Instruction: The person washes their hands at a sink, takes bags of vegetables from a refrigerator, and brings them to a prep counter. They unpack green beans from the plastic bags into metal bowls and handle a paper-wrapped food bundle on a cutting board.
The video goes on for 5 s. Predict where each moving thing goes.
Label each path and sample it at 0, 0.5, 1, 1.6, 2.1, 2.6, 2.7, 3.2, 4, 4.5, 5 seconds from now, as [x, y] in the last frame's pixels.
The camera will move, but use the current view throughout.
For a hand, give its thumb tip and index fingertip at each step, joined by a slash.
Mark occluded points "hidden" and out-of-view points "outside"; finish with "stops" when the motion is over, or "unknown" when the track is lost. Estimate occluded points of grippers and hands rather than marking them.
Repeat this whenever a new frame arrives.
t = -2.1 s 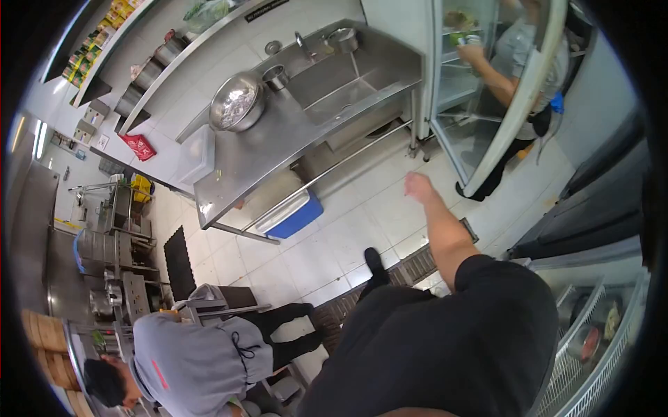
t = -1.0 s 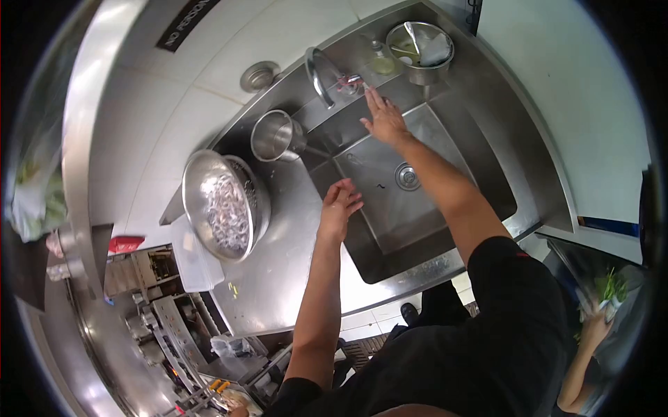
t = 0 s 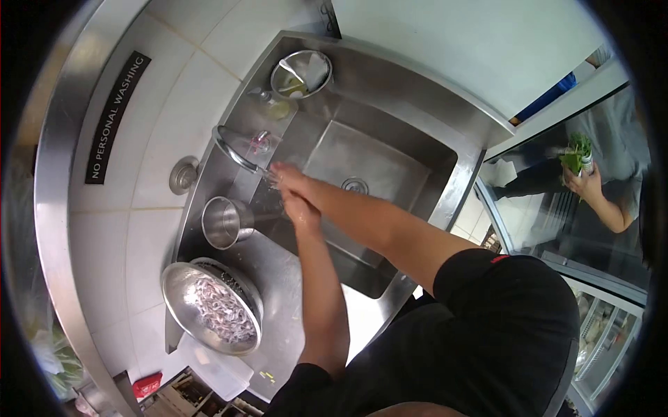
large clear plastic bag: hidden hidden hidden hidden hidden hidden hidden hidden [600, 291] [542, 402] outside
chrome faucet handle: [262, 138] [258, 142] [260, 142] [291, 155] [291, 155] [291, 155] [291, 155] hidden hidden hidden hidden
left hand: [274, 184]/[287, 164] [272, 144]/[265, 142] [266, 134]/[267, 139] [386, 226]/[387, 227] [520, 328]/[508, 293] [545, 295]/[541, 269] [526, 284]/[512, 263] [500, 311]/[488, 296] [489, 310]/[482, 293] [538, 379]/[545, 365] outside
right hand: [270, 168]/[272, 162] [326, 184]/[320, 175] [534, 258]/[533, 257] [577, 262]/[581, 246] [626, 270]/[631, 256] [626, 205]/[620, 186] [620, 195]/[610, 176] [624, 176]/[622, 163] [599, 293]/[604, 286] [538, 394]/[539, 391] outside

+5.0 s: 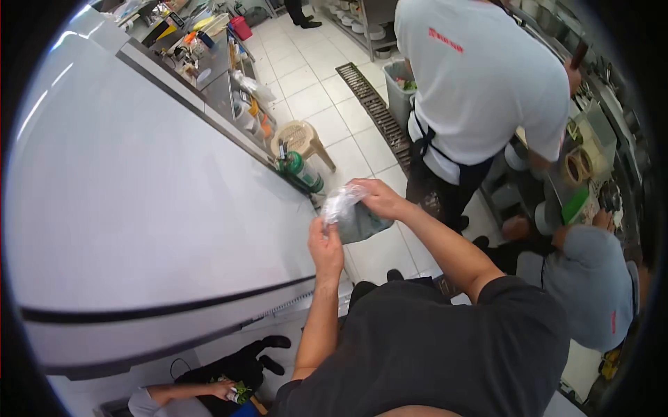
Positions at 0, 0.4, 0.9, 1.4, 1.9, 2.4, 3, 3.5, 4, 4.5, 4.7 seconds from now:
large clear plastic bag: [353, 216] [291, 149] [278, 57] [292, 12] outside outside outside outside outside stops
left hand: [333, 222]/[331, 218] [274, 159]/[280, 160] [271, 69]/[275, 72] [276, 23]/[282, 23] outside outside outside outside outside stops
right hand: [354, 193]/[349, 193] [283, 140]/[280, 143] [283, 58]/[288, 61] [287, 21]/[284, 21] [301, 1]/[304, 0] outside outside outside outside outside outside

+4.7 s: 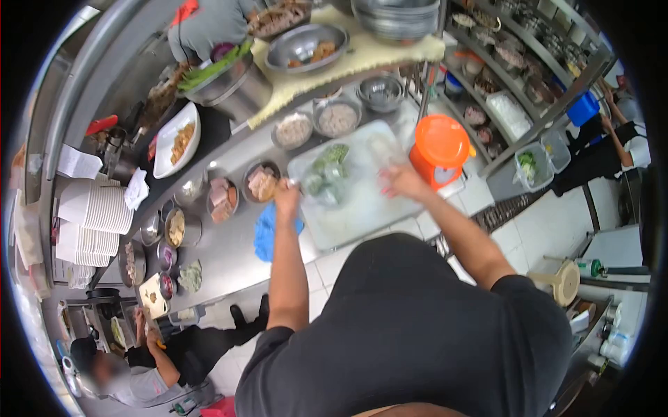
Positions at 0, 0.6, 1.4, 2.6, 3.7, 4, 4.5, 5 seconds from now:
small clear bag of green beans: hidden [359, 172] hidden hidden [335, 166] [253, 223] [274, 227] [264, 216]
steel mixing bowl: hidden hidden [382, 102] [324, 147] [229, 248] stops
left hand: [297, 184]/[297, 184] [331, 193]/[320, 196] [377, 105]/[372, 109] [302, 168]/[297, 169] [236, 261]/[238, 259] [253, 221]/[264, 205] [285, 235]/[273, 202] [269, 219]/[263, 198]
right hand: [384, 175]/[380, 176] [345, 9]/[352, 6] [385, 71]/[386, 67] [394, 92]/[395, 97] [326, 180]/[345, 150] [259, 240]/[253, 212] [281, 216]/[284, 213] [271, 209]/[276, 203]

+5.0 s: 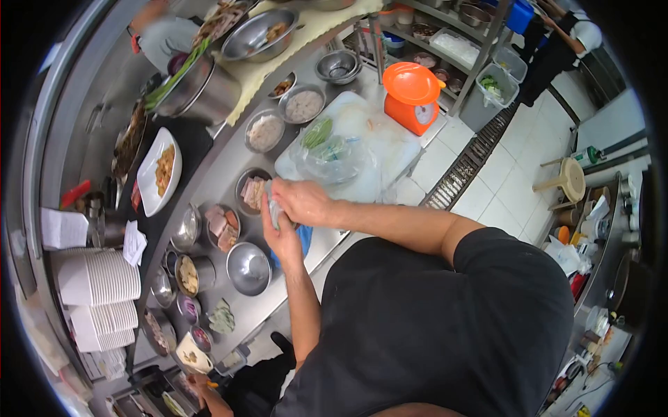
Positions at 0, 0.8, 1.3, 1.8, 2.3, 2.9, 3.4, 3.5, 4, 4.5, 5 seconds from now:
small clear bag of green beans: [276, 208] [282, 208] [265, 228] [252, 231] [257, 239] [262, 238] [231, 258] [222, 266] [254, 276] [246, 278] [239, 284]
left hand: [281, 212]/[266, 195] [285, 208]/[277, 198] [249, 226]/[257, 223] [231, 238]/[226, 233] [241, 240]/[237, 239] [234, 247]/[235, 248] [209, 299]/[209, 296] [225, 303]/[224, 302] [264, 289]/[255, 284] [260, 290]/[256, 285] [248, 293]/[234, 295]
right hand: [279, 200]/[282, 192] [271, 194]/[273, 194] [264, 216]/[260, 205] [262, 195]/[249, 211] [257, 213]/[259, 200] [273, 205]/[274, 208] [229, 234]/[232, 237] [218, 253]/[218, 236] [241, 269]/[240, 263] [243, 273]/[243, 267] [216, 286]/[217, 274]

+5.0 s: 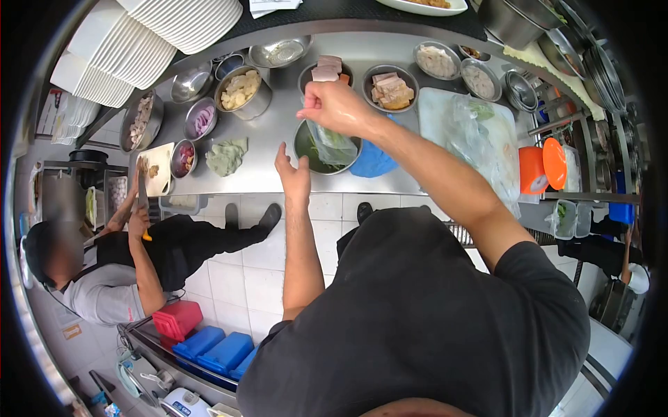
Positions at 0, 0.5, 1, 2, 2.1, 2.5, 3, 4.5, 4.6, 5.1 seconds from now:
small clear bag of green beans: [332, 143] [322, 129] [356, 126] [484, 169] [477, 165] [459, 172] [449, 176] [453, 186] [453, 186] [446, 184]
small clear bag of green beans: hidden hidden hidden [500, 99] [498, 98] [478, 103] [473, 107] [467, 119] [468, 118] [469, 114]
left hand: [304, 158]/[283, 145] [332, 141]/[291, 113] [344, 99]/[340, 86] [511, 124]/[497, 98] [502, 124]/[490, 96] [484, 122]/[465, 88] [477, 131]/[459, 94] [473, 142]/[455, 106] [473, 142]/[455, 105] [460, 140]/[451, 101]
right hand: [304, 121]/[318, 112] [291, 109]/[316, 104] [472, 98]/[465, 95] [514, 112]/[520, 95] [515, 108]/[522, 88] [498, 109]/[502, 105] [491, 117]/[494, 115] [477, 135]/[480, 132] [478, 136]/[481, 134] [471, 130]/[477, 132]

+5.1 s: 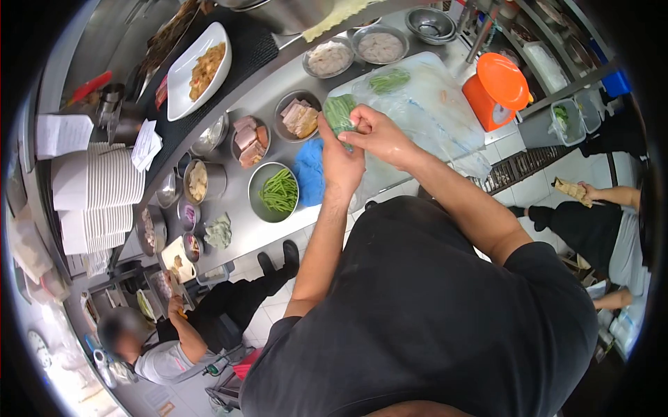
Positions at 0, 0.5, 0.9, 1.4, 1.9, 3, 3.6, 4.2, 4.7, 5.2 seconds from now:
small clear bag of green beans: [360, 192] [343, 201] [320, 223] [310, 229] [289, 252] [284, 262] [264, 253] [248, 240] [266, 248] [246, 245]
small clear bag of green beans: [340, 115] [328, 129] [296, 153] [271, 173] [249, 210] [260, 213] [258, 198] [253, 201] [250, 183] [220, 187]
left hand: [355, 141]/[322, 113] [342, 153]/[318, 126] [288, 169]/[305, 155] [274, 189]/[281, 177] [251, 209]/[258, 206] [261, 220]/[261, 216] [263, 218]/[258, 208] [252, 205]/[246, 196] [251, 204]/[237, 200] [232, 205]/[208, 188]
right hand: [342, 135]/[353, 130] [326, 148]/[351, 146] [306, 181]/[338, 169] [297, 138]/[300, 128] [250, 199]/[240, 195] [259, 191]/[259, 186] [260, 169]/[262, 168] [260, 182]/[252, 175] [253, 176]/[255, 172] [224, 179]/[229, 182]

